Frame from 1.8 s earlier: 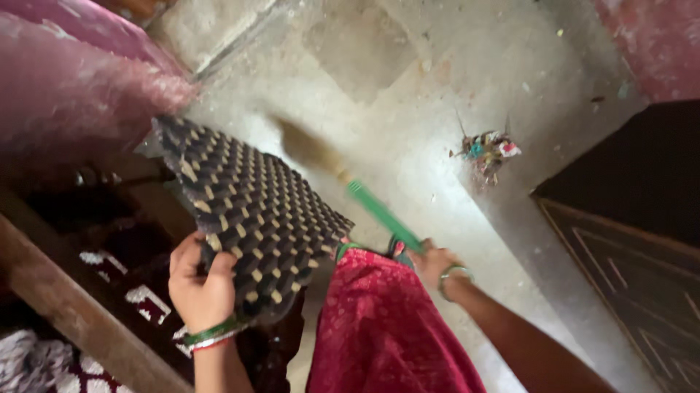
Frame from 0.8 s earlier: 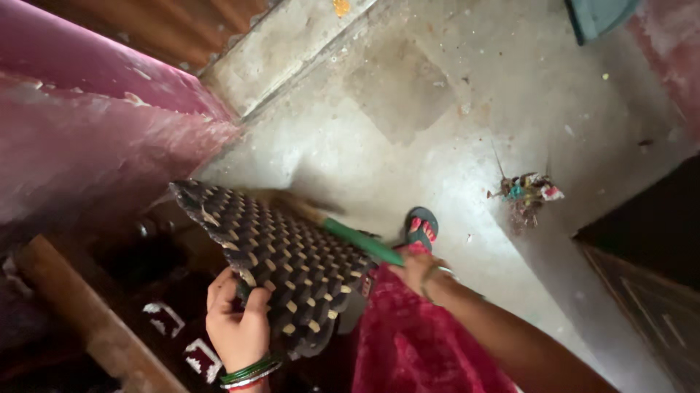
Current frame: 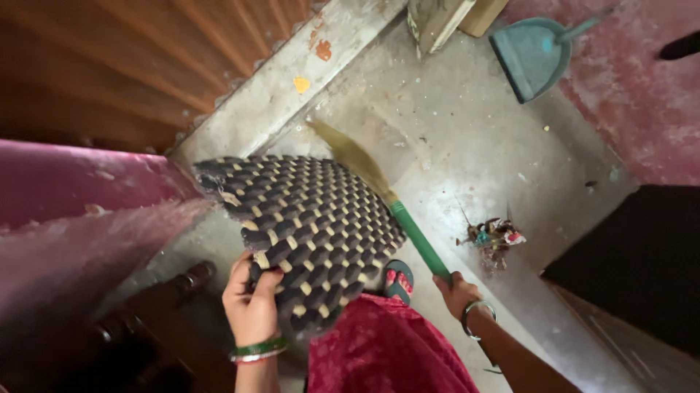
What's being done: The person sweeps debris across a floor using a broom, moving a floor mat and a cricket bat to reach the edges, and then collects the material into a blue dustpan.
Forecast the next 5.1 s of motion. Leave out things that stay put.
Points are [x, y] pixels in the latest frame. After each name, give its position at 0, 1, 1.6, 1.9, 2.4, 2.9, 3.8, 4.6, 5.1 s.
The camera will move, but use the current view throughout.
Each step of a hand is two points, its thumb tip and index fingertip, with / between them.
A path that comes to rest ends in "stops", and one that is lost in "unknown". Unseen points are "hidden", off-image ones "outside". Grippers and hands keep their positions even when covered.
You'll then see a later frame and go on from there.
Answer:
grass broom with green handle: [399, 213] [429, 177] [453, 129] [415, 103] [413, 132] [468, 171] [533, 213] [439, 283] [417, 231]
black and cream woven floor mat: [312, 227] [306, 196] stops
left hand: [272, 275]/[267, 258] [289, 242]/[285, 239] [319, 255]/[318, 240] [336, 233]/[331, 232] [290, 242]/[288, 240] [301, 182]/[296, 178] [320, 235]/[319, 230] [337, 257]/[335, 251] [350, 265]/[348, 259]
right hand: [434, 273]/[449, 278] [393, 235]/[388, 252] [424, 187]/[406, 203] [408, 168]/[397, 189] [410, 203]/[402, 224] [437, 221]/[422, 238] [493, 284]/[465, 287] [426, 350]/[419, 368] [415, 321]/[421, 328]

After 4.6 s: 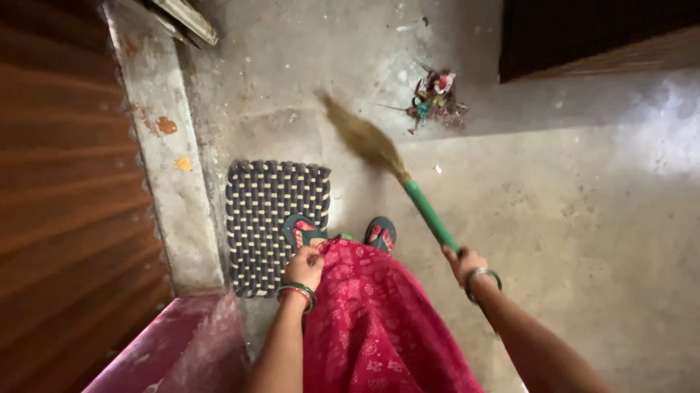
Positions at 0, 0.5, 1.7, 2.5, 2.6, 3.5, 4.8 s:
grass broom with green handle: [412, 190] [347, 184] [349, 224] [338, 170] [352, 143] [293, 102] [280, 114]
left hand: [320, 256]/[316, 252] [331, 253]/[328, 250] [302, 263]/[298, 262] [306, 262]/[303, 259] [307, 262]/[304, 261] [228, 23]/[225, 3] outside
right hand: [444, 247]/[456, 260] [405, 246]/[421, 240] [418, 254]/[436, 246] [382, 216]/[401, 216] [388, 203]/[405, 211] [342, 164]/[360, 170] [317, 198]/[338, 187]

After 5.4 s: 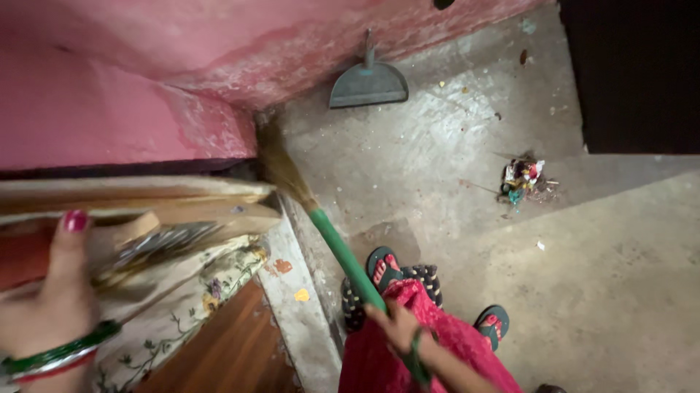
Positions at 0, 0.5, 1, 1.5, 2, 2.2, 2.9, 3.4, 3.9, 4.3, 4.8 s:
grass broom with green handle: [319, 219] [434, 233] [413, 246] [480, 240] [512, 274] [553, 329] [531, 321] [512, 241] [518, 246] [451, 328] [526, 260]
wooden cricket bat: [164, 235] [217, 139] [196, 97] [205, 87] stops
pile of debris and wrappers: [524, 179] [524, 179] [524, 179] [524, 179] [524, 179] [524, 179] [524, 179] [514, 147] [511, 117] [515, 131] [524, 133]
left hand: [79, 220]/[44, 213] [159, 85]/[136, 93] [113, 1]/[78, 7] [311, 183]/[255, 161] [455, 384]/[449, 361] [455, 374]/[450, 361] [410, 351]/[406, 341] [374, 314]/[367, 304] [393, 319]/[388, 308] [404, 333]/[398, 324] [377, 315]/[368, 304]
right hand: [369, 308]/[379, 315] [457, 326]/[465, 333] [450, 350]/[463, 344] [498, 346]/[494, 360] outside outside [496, 379]/outside [475, 295]/[458, 313] [486, 352]/[482, 355] outside [487, 347]/[475, 361]

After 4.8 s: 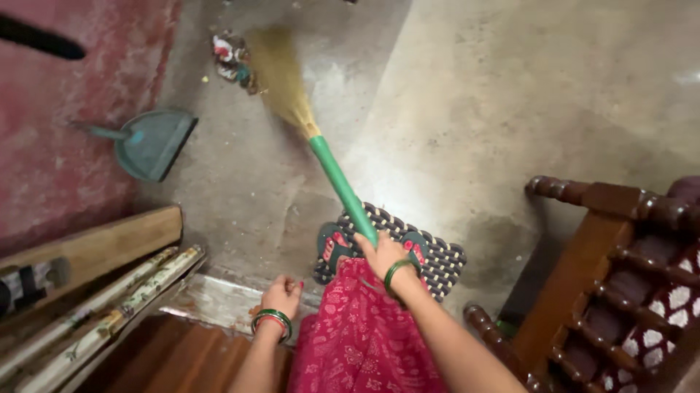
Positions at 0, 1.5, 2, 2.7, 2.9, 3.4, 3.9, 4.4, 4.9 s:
grass broom with green handle: [320, 147] [439, 173] [439, 199] [467, 237] [388, 182] [537, 195] [439, 116] [535, 90] outside
left hand: [301, 283]/[292, 282] [404, 258]/[397, 253] [394, 250]/[385, 244] [374, 259]/[368, 253] [339, 252]/[331, 247] [336, 231]/[327, 225] [433, 209]/[427, 206] [446, 167]/[438, 168] [413, 100]/[404, 104]
right hand: [358, 233]/[366, 249] [447, 263]/[438, 278] [434, 266]/[425, 284] [424, 302]/[430, 304] [382, 266]/[390, 269] [470, 239]/[466, 242] [458, 208]/[469, 198] [515, 170]/[514, 180] [490, 21]/[497, 24]

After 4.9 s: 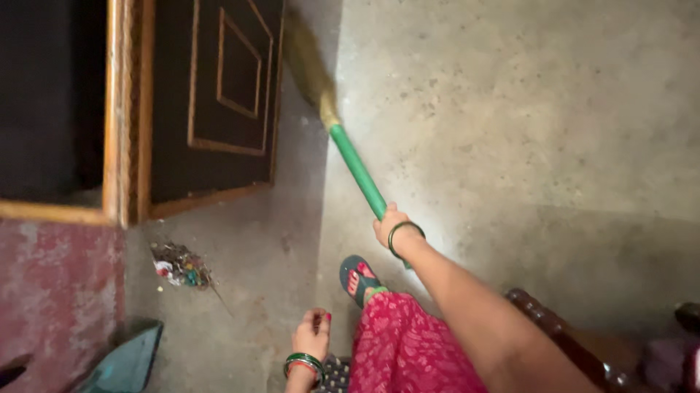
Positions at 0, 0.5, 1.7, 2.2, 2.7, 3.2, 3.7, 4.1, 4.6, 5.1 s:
grass broom with green handle: [339, 135] [387, 138] [327, 132] [337, 171] [375, 22] [327, 78] [335, 176] [370, 239] [379, 309] [325, 343]
left hand: [326, 315]/[323, 312] [330, 252]/[326, 253] [317, 159]/[285, 178] [305, 164]/[273, 184] [318, 142]/[286, 163] [323, 159]/[291, 183] [320, 203]/[278, 219] [326, 273]/[278, 261] [348, 330]/[299, 317] [305, 391]/[256, 382]
right hand: [380, 222]/[393, 213] [475, 202]/[486, 191] [411, 147]/[416, 138] [426, 181]/[428, 172] [382, 61]/[391, 67] [393, 130]/[405, 125] [422, 216]/[431, 203] [452, 297]/[476, 298] [447, 387]/[472, 386] outside

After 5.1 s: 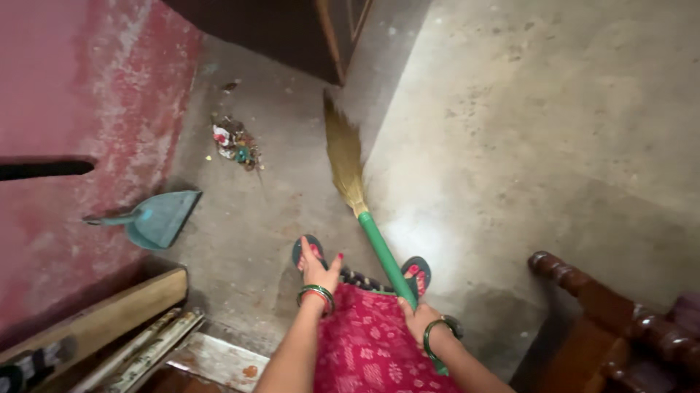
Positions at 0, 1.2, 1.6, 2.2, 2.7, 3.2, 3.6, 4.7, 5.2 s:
grass broom with green handle: [367, 223] [263, 134] [250, 122] [319, 227] [244, 231] [196, 190] [180, 202] [281, 236] [238, 249]
pile of debris and wrappers: [235, 143] [235, 143] [235, 143] [235, 143] [227, 142] [183, 129] [164, 141] [179, 140] [179, 140]
left hand: [340, 258]/[298, 237] [252, 245]/[214, 223] [247, 246]/[211, 220] [244, 251]/[203, 226] [245, 327]/[204, 313] [230, 329]/[189, 311] [230, 308]/[192, 285] [243, 301]/[239, 290] [247, 297]/[243, 288]
right hand: [399, 296]/[414, 323] [331, 211]/[359, 210] [294, 186]/[318, 189] [344, 322]/[361, 334] [264, 289]/[268, 318] [233, 273]/[255, 266] [254, 319]/[270, 293] [279, 354]/[280, 362] [255, 350]/[254, 368]

